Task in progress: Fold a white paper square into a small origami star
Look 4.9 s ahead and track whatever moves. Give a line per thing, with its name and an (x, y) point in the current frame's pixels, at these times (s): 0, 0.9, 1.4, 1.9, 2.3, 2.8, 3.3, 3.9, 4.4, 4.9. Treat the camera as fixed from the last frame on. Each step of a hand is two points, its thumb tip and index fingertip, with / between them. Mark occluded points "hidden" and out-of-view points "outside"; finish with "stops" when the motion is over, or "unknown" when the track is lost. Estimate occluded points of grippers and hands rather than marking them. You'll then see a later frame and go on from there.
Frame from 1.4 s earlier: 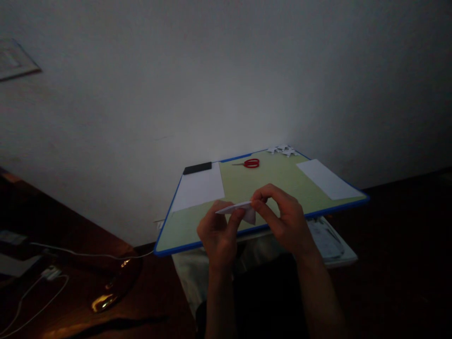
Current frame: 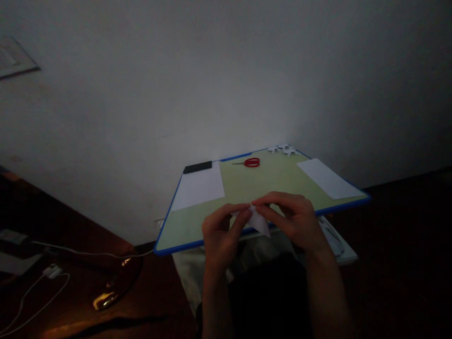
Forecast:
folded white paper square: (254, 217) (248, 205) (240, 208) (235, 206) (235, 206) (242, 215) (243, 218) (242, 221) (242, 224) (239, 209)
left hand: (251, 213)/(250, 209) (246, 204)/(227, 189) (241, 205)/(239, 205) (232, 197)/(231, 199) (232, 198)/(229, 199) (243, 205)/(241, 204) (247, 210)/(245, 209) (247, 210)/(244, 212) (247, 214)/(243, 214) (242, 205)/(237, 200)
right hand: (256, 209)/(252, 208) (253, 197)/(248, 196) (247, 203)/(241, 195) (251, 223)/(240, 207) (249, 221)/(239, 208) (254, 238)/(240, 222) (246, 237)/(242, 230) (247, 232)/(241, 229) (250, 239)/(242, 246) (247, 222)/(244, 222)

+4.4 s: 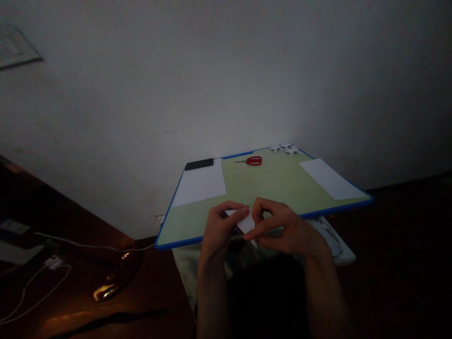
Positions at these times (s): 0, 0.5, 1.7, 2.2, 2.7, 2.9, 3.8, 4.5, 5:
folded white paper square: (244, 221) (241, 206) (248, 201) (251, 203) (252, 206) (252, 207) (251, 204) (252, 203) (249, 204)
left hand: (250, 211)/(245, 211) (244, 202)/(239, 197) (248, 202)/(240, 200) (250, 202)/(241, 189) (249, 204)/(245, 197) (250, 203)/(248, 196) (242, 202)/(245, 199) (240, 203)/(245, 201) (238, 202)/(241, 200)
right hand: (251, 237)/(244, 243) (249, 219)/(246, 219) (251, 199)/(250, 196) (255, 200)/(254, 197) (254, 200)/(252, 199) (252, 200)/(251, 199) (254, 206)/(250, 195) (252, 205)/(253, 201) (250, 201)/(247, 200)

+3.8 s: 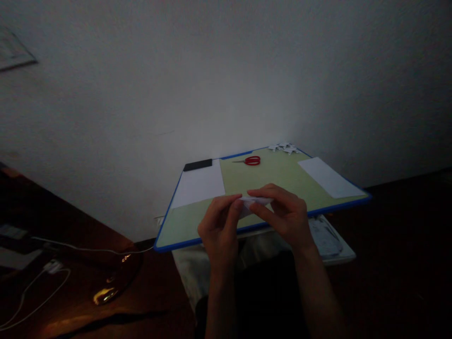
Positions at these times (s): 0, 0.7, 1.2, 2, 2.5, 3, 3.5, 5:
left hand: (240, 202)/(243, 199) (238, 204)/(242, 202) (235, 202)/(238, 200) (230, 202)/(231, 200) (228, 200)/(228, 198) (236, 200)/(237, 198) (232, 198)/(232, 197) (250, 214)/(250, 214)
right hand: (251, 206)/(248, 195) (249, 206)/(250, 201) (248, 202)/(244, 200) (242, 207)/(245, 204) (243, 210)/(242, 204) (249, 197)/(250, 205) (245, 209)/(245, 200) (253, 215)/(254, 212)

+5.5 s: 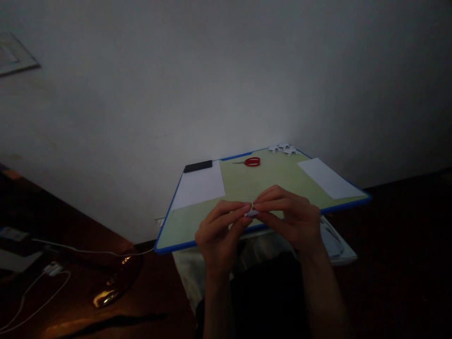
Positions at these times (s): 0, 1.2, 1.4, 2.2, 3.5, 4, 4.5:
left hand: (250, 217)/(253, 210) (248, 212)/(251, 209) (245, 211)/(246, 210) (244, 213)/(246, 213) (256, 217)/(253, 215) (249, 211)/(246, 214) (254, 207)/(253, 216)
right hand: (256, 217)/(257, 211) (251, 214)/(253, 202) (249, 212)/(253, 210) (253, 214)/(255, 216) (259, 207)/(260, 208) (256, 211)/(258, 209) (257, 198)/(257, 199)

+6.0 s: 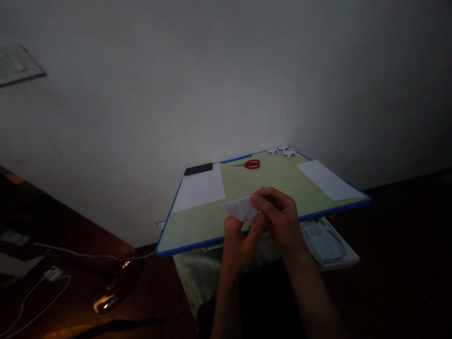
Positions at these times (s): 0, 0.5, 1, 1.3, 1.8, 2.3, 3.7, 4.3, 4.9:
folded white paper square: (242, 208) (238, 209) (240, 211) (241, 210) (243, 211) (238, 228) (238, 221) (236, 225) (238, 222)
left hand: (262, 215)/(262, 222) (253, 214)/(255, 236) (241, 218)/(252, 232) (246, 216)/(250, 239) (244, 214)/(244, 236) (237, 217)/(238, 233) unknown
right hand: (250, 199)/(253, 203) (249, 201)/(253, 205) (247, 200)/(252, 207) (248, 201)/(253, 207) (249, 201)/(254, 206) (242, 215)/(247, 220) (243, 207)/(245, 212) (242, 212)/(245, 216) (243, 208)/(245, 213)

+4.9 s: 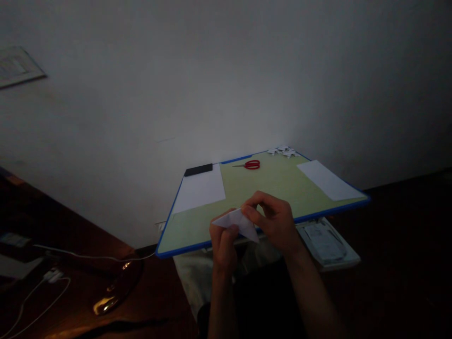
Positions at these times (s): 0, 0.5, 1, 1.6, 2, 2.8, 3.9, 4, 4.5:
folded white paper square: (238, 222) (237, 224) (242, 205) (242, 204) (240, 193) (236, 198) (240, 200) (240, 200) (243, 206)
left hand: (231, 226)/(231, 220) (231, 222)/(230, 223) (238, 210)/(240, 223) (237, 210)/(237, 224) (236, 198)/(241, 204) (230, 199)/(236, 193) (229, 204)/(239, 203) (228, 204)/(236, 202) (228, 200)/(234, 199)
right hand: (242, 209)/(245, 214) (242, 209)/(245, 215) (250, 197)/(253, 202) (250, 197)/(253, 200) (248, 196)/(251, 196) (240, 209)/(242, 204) (258, 192)/(255, 202) (260, 189)/(256, 197) (258, 195)/(252, 194)

